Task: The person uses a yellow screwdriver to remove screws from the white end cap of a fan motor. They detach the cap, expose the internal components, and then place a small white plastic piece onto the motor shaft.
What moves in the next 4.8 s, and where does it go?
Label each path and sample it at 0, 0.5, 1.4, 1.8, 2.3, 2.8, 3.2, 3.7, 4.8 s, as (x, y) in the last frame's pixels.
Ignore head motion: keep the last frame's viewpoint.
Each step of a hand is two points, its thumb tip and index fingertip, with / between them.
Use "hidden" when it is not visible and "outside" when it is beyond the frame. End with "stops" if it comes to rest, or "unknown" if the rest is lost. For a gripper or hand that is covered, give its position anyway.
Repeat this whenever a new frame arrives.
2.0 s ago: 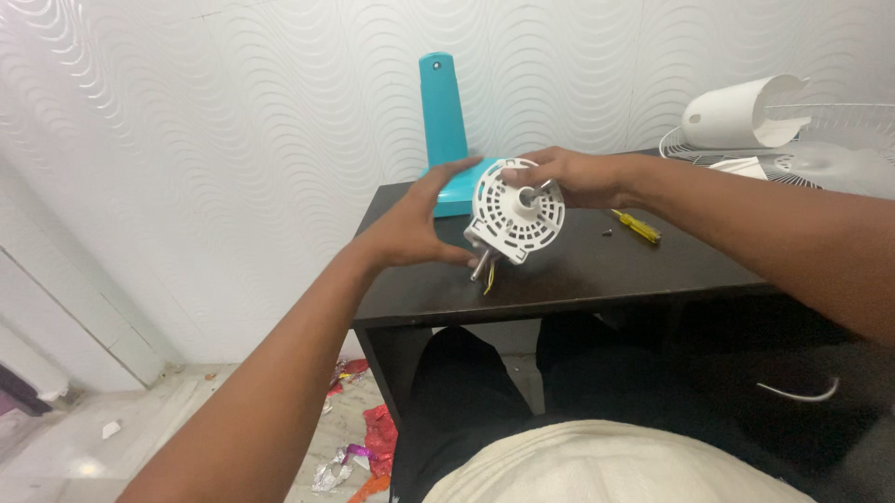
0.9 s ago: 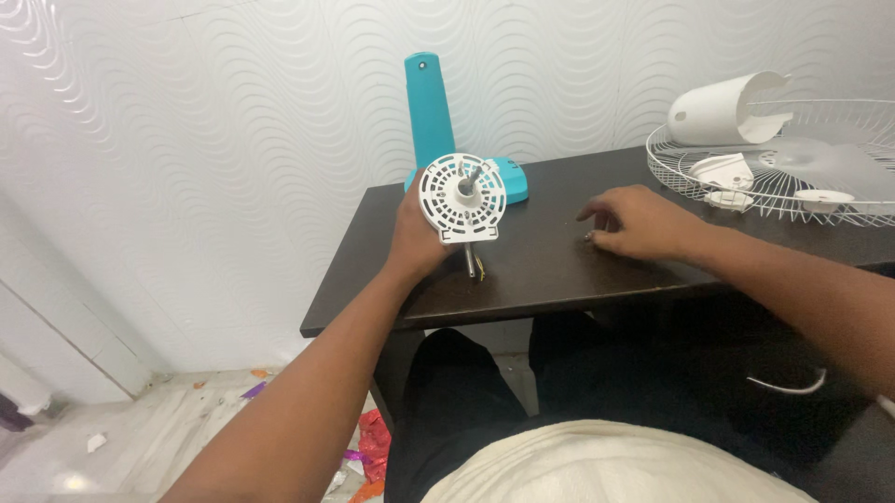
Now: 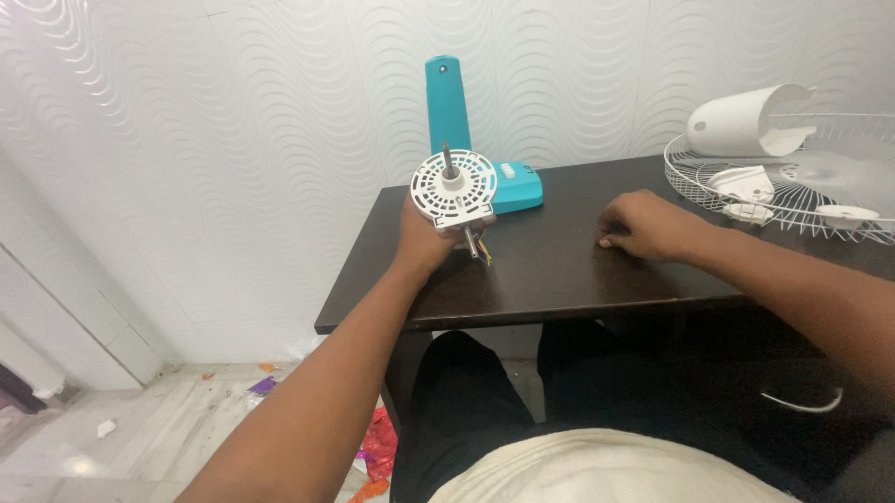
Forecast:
yellow screwdriver: (644, 228) (644, 228) (644, 228) (644, 228) (644, 228) (635, 221) (561, 148) (512, 149) (502, 153)
small metal screw: (564, 211) (530, 174) (486, 181) (487, 182) (485, 180) hidden hidden hidden hidden
right hand: (604, 245)/(601, 237) (544, 184)/(538, 173) (495, 188)/(495, 176) (497, 189)/(494, 175) (495, 179)/(492, 169) (633, 229)/(648, 221) (553, 164)/(549, 146) (517, 166)/(516, 153) (518, 164)/(508, 154)

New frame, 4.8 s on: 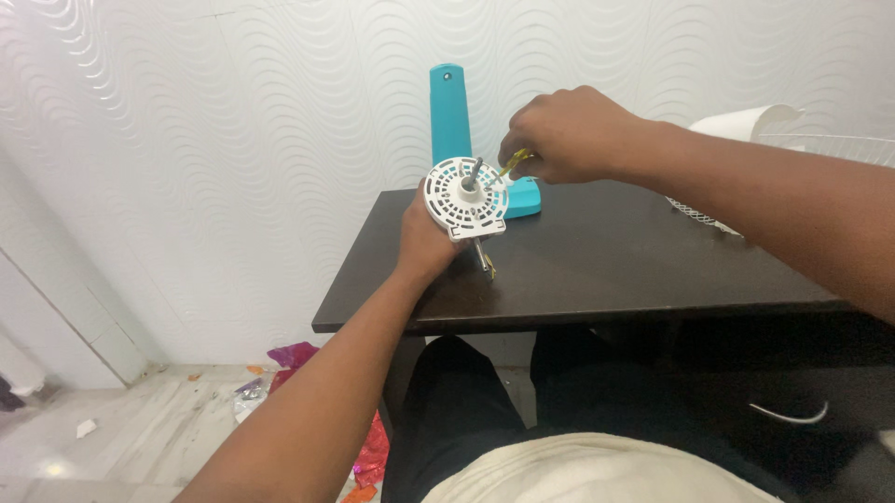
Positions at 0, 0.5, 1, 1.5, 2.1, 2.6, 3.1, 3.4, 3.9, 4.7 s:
fan motor with white end cap: (464, 200) (466, 199) (473, 204) (473, 203) (474, 204) (481, 209) (480, 209) (480, 209) (460, 198) (460, 200)
yellow screwdriver: (513, 163) (519, 166) (521, 166) (523, 172) (528, 175) (535, 186) (539, 188) (532, 189) (545, 152) (496, 138)
left hand: (493, 228)/(451, 178) (490, 229)/(452, 187) (489, 223)/(460, 186) (490, 224)/(460, 188) (488, 222)/(461, 190) (491, 228)/(466, 190) (489, 225)/(464, 192) (491, 224)/(464, 192) (488, 219)/(452, 179) (481, 217)/(450, 178)
right hand: (524, 175)/(515, 165) (510, 182)/(523, 170) (509, 180)/(524, 165) (537, 188)/(528, 157) (537, 190)/(533, 165) (546, 201)/(540, 172) (547, 205)/(544, 183) (535, 195)/(549, 190) (525, 170)/(530, 145) (495, 125)/(503, 122)

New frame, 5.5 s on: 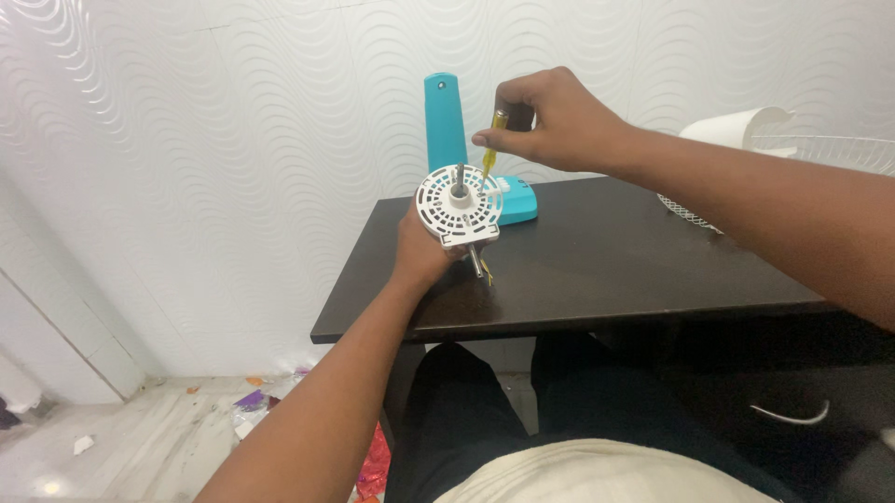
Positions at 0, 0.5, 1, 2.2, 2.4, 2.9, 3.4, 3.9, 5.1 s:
yellow screwdriver: (491, 151) (495, 162) (492, 151) (487, 147) (488, 148) (481, 142) (486, 151) (487, 143) (544, 169)
right hand: (482, 142)/(508, 135) (490, 132)/(517, 133) (486, 142)/(508, 124) (475, 115)/(532, 129) (475, 116)/(482, 111) (490, 120)/(486, 111) (479, 118)/(530, 128) (484, 148)/(495, 124) (548, 143)/(577, 175)

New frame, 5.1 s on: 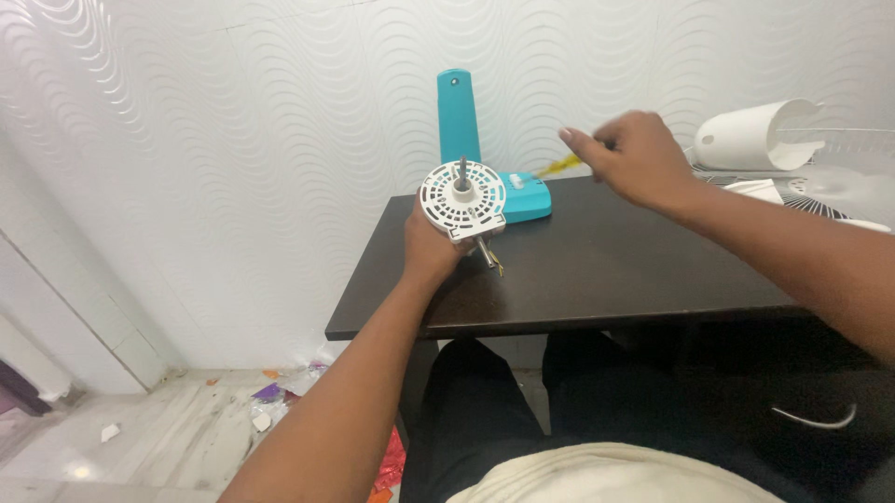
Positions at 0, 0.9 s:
yellow screwdriver: (561, 165) (618, 228)
right hand: (565, 138)/(595, 171) (618, 241)/(651, 247)

